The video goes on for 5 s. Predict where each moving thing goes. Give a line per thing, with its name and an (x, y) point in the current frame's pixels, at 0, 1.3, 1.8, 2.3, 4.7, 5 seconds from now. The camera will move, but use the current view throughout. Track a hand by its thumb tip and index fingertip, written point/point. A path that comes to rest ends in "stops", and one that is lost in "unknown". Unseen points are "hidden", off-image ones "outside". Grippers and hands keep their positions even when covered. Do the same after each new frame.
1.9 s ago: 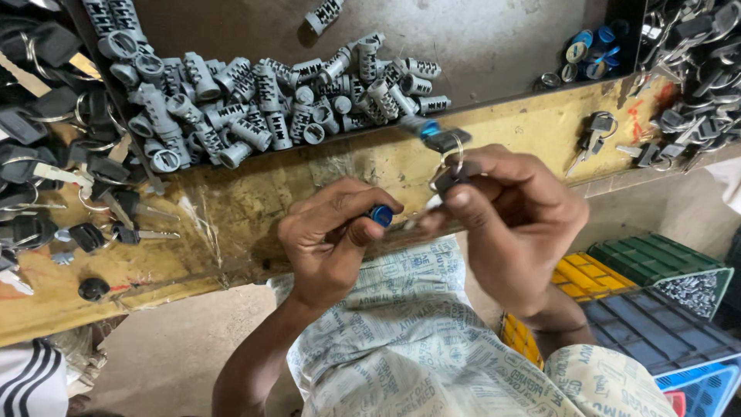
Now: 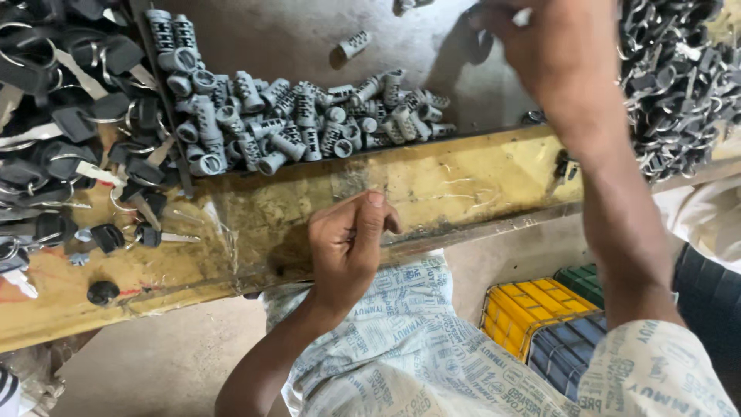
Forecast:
left hand: (376, 195)/(391, 225) (361, 208)/(368, 199) (347, 203)/(353, 200) (330, 210)/(338, 215) (334, 203)/(343, 209) (325, 202)/(335, 205)
right hand: (484, 20)/(491, 17) (383, 212)/(384, 200) unknown

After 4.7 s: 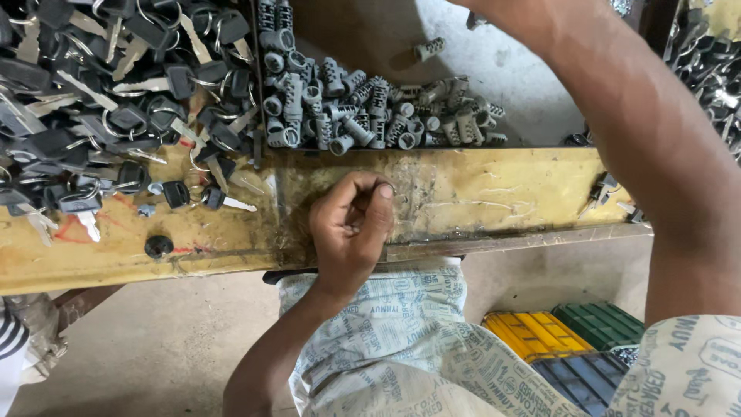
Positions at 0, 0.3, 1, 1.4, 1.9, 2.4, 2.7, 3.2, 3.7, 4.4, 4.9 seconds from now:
grey slotted lock cylinder: hidden hidden hidden hidden hidden hidden (546, 28) (482, 240) (468, 230) (469, 227) (443, 206)
left hand: (387, 192)/(393, 200) (379, 190)/(387, 194) (444, 219)/(451, 222) (445, 229)/(454, 232) (428, 225)/(432, 218) (413, 201)/(415, 208) (412, 202)/(415, 207) (467, 229)/(471, 244) (457, 224)/(457, 229) (476, 228)/(468, 209) (443, 202)/(441, 199)

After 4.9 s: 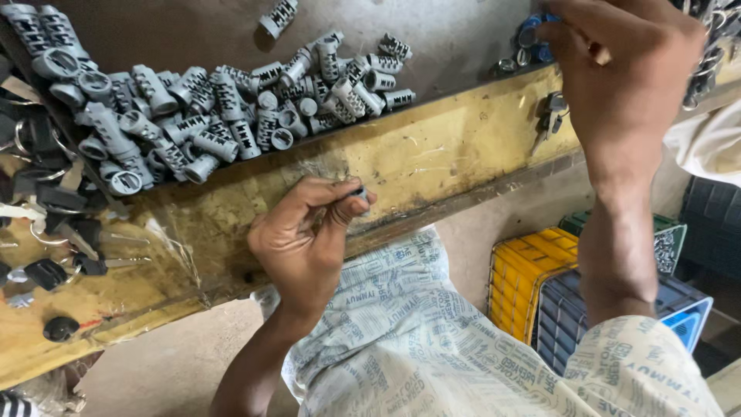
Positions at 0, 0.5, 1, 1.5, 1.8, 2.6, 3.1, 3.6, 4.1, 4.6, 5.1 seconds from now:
pair of black-headed keys on a ring: (552, 114) (552, 114) (552, 114) (552, 114) (552, 114) (507, 138) (437, 135) (404, 184) (391, 220) (407, 213) (392, 207)
grey slotted lock cylinder: (359, 196) (356, 196) (356, 195) (388, 235) (387, 224) (383, 198) (348, 209) (354, 210) (365, 216) (370, 213) (367, 228)
small round blue cap: hidden (461, 20) (430, 124) (399, 230) (396, 218) (390, 193) (353, 204) (358, 207) (370, 213) (374, 210) (371, 227)
left hand: (357, 192)/(354, 189) (361, 194)/(354, 185) (353, 189)/(352, 190) (385, 236)/(382, 225) (372, 252)/(358, 216) (388, 191)/(383, 176) (346, 205)/(349, 191) (361, 215)/(359, 186) (372, 215)/(373, 198) (378, 215)/(378, 199) (361, 222)/(362, 205)
right hand: (554, 42)/(551, 26) (489, 45)/(474, 40) (467, 19)/(466, 30) (402, 237)/(408, 215) (392, 291)/(391, 253) (514, 121)/(525, 111) (456, 140)/(437, 113) (421, 180)/(422, 156) (412, 202)/(413, 190) (421, 208)/(432, 197) (409, 202)/(418, 204)

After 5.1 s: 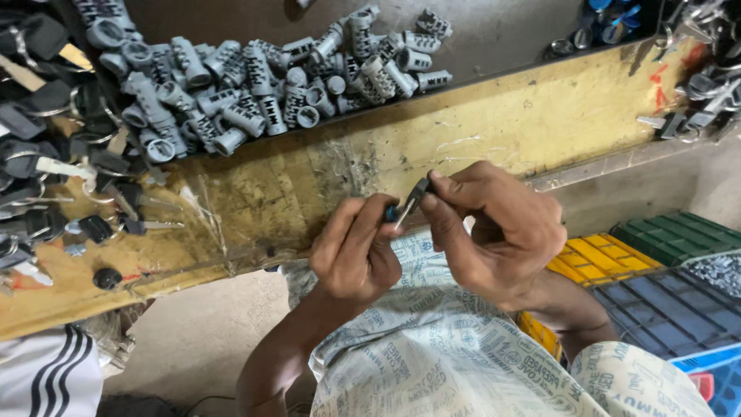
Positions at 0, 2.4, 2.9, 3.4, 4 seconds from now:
pair of black-headed keys on a ring: (416, 195) hidden (422, 176) stops
grey slotted lock cylinder: (388, 214) hidden (385, 173) stops
small round blue cap: (391, 213) hidden (400, 175) stops
left hand: (383, 208)/(385, 191) (382, 178)/(390, 177) (329, 167)/(331, 159) (320, 170)/(331, 177) (377, 190)/(380, 183)
right hand: (435, 191)/(443, 194) (409, 174)/(400, 163) unknown

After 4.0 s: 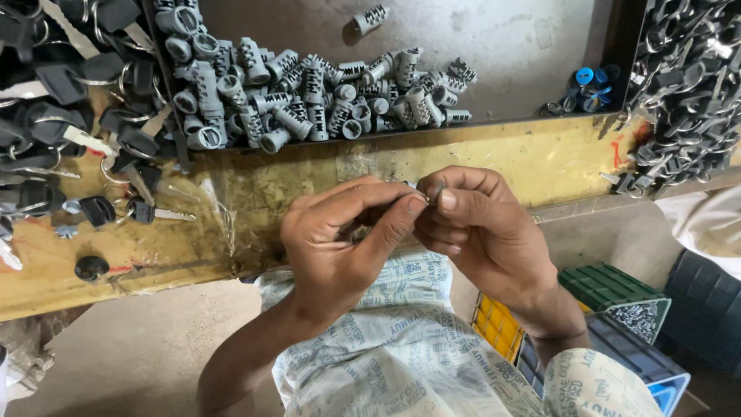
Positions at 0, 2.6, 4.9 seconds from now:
grey slotted lock cylinder: (370, 19) hidden (453, 26)
left hand: (416, 201)/(417, 196) (357, 182)/(363, 180) (375, 189)/(383, 200)

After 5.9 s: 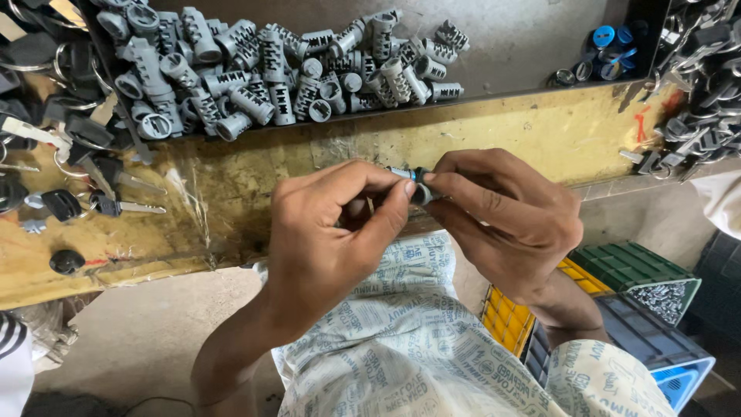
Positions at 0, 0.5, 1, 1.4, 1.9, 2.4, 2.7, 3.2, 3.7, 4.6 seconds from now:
pair of black-headed keys on a ring: (435, 182) (435, 182) (435, 182) (435, 182) (435, 182) (435, 182) (435, 182) (424, 180) (457, 168) (389, 178)
grey slotted lock cylinder: (401, 173) (401, 173) (401, 173) (401, 173) (401, 173) (401, 173) (401, 173) (401, 173) (458, 124) (387, 160)
grey slotted lock cylinder: (420, 193) (425, 206) (361, 187) (361, 184) (382, 189) (417, 270) (401, 239) (373, 185) (376, 211) hidden
small round blue cap: (415, 175) (415, 175) (415, 175) (415, 175) (415, 175) (415, 175) (415, 175) (413, 177) (455, 135) hidden
small round blue cap: (603, 36) (603, 36) (603, 36) (603, 36) hidden hidden hidden (379, 182) (380, 208) hidden
left hand: (403, 190)/(399, 196) (426, 210)/(416, 196) (356, 182)/(352, 176) (357, 177)/(353, 169) (380, 184)/(380, 183) (419, 271)/(410, 254) (435, 269)/(441, 251) (378, 187)/(379, 167) (380, 211)/(387, 190) (373, 189)/(382, 196)
right hand: (428, 200)/(432, 169) (417, 214)/(441, 201) (618, 52)/(623, 34) (654, 15)/(638, 17) (549, 86)/(536, 91) (426, 276)/(427, 254) (415, 261)/(440, 249) (464, 212)/(441, 184) (465, 190)/(472, 183) (384, 200)/(409, 192)

